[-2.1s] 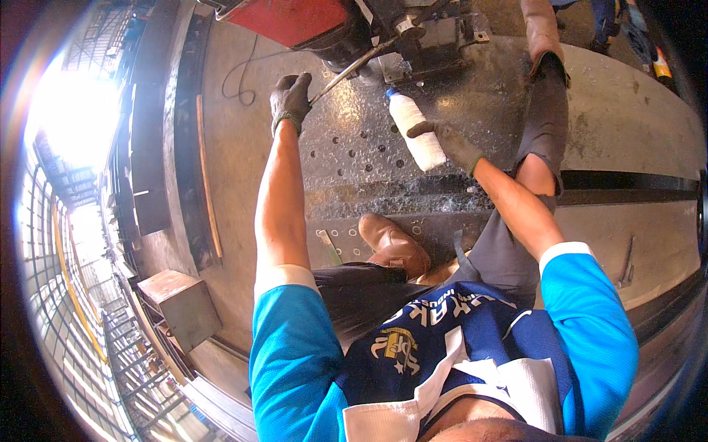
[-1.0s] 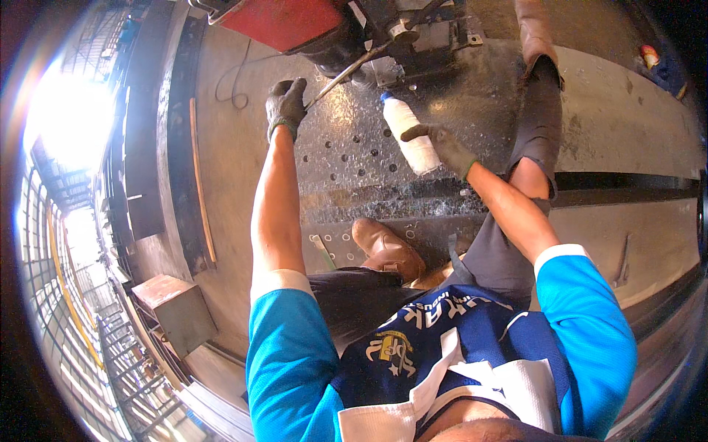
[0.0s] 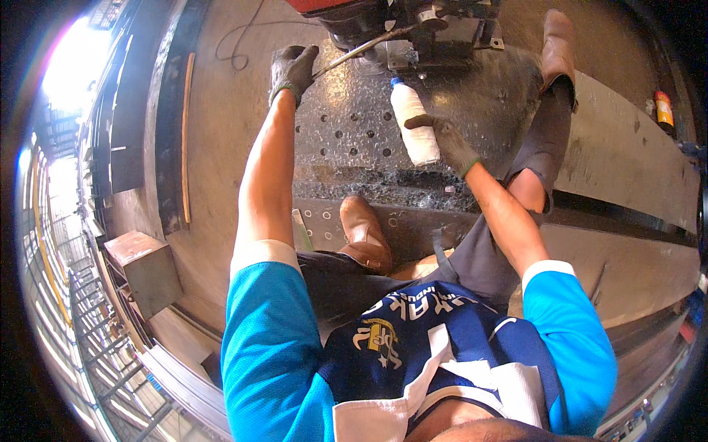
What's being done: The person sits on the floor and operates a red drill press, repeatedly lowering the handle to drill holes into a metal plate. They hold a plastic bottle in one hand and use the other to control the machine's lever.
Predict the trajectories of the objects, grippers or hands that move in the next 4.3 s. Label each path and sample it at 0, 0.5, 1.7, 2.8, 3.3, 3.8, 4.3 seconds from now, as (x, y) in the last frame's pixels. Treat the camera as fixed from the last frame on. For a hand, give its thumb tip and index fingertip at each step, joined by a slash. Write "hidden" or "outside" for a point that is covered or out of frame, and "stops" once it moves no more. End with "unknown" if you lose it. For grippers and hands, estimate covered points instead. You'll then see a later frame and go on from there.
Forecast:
drill press metal feed lever: (360, 50) (359, 51) (345, 51) stops
thin flat metal strip: (301, 230) (301, 230) hidden (300, 175) (359, 84) (253, 191) hidden
left hand: (314, 49)/(308, 56) (318, 48)/(310, 53) (285, 79)/(275, 80) (317, 208)/(310, 203) (346, 108)/(344, 105) (253, 216)/(250, 214) (300, 247)/(285, 247)
right hand: (423, 118)/(409, 128) (426, 118)/(412, 127) (429, 113)/(415, 118) (435, 115)/(415, 127) (447, 120)/(412, 128) (423, 116)/(408, 124) (419, 115)/(408, 122)

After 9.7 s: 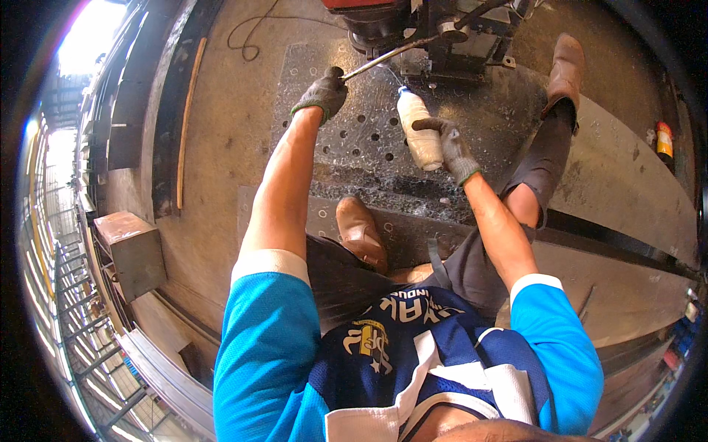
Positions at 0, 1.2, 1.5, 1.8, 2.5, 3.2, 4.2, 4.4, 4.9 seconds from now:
left hand: (342, 86)/(337, 76) (347, 88)/(342, 80) (347, 88)/(341, 80) (348, 88)/(342, 80) (350, 88)/(344, 80) (352, 88)/(347, 79) (354, 95)/(349, 84) stops

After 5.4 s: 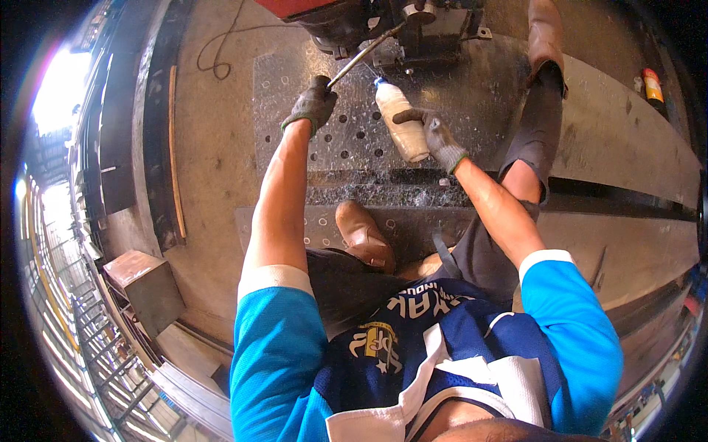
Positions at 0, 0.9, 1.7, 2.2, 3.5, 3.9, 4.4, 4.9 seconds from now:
drill press metal feed lever: (363, 54) (362, 54) (364, 54) (365, 53) (370, 57) (373, 57) (377, 56) (382, 54)
left hand: (333, 95)/(326, 84) (336, 95)/(327, 81) (336, 95)/(329, 84) (338, 95)/(331, 84) (345, 94)/(339, 83) (346, 97)/(340, 87) (347, 95)/(344, 88) (350, 95)/(347, 89)

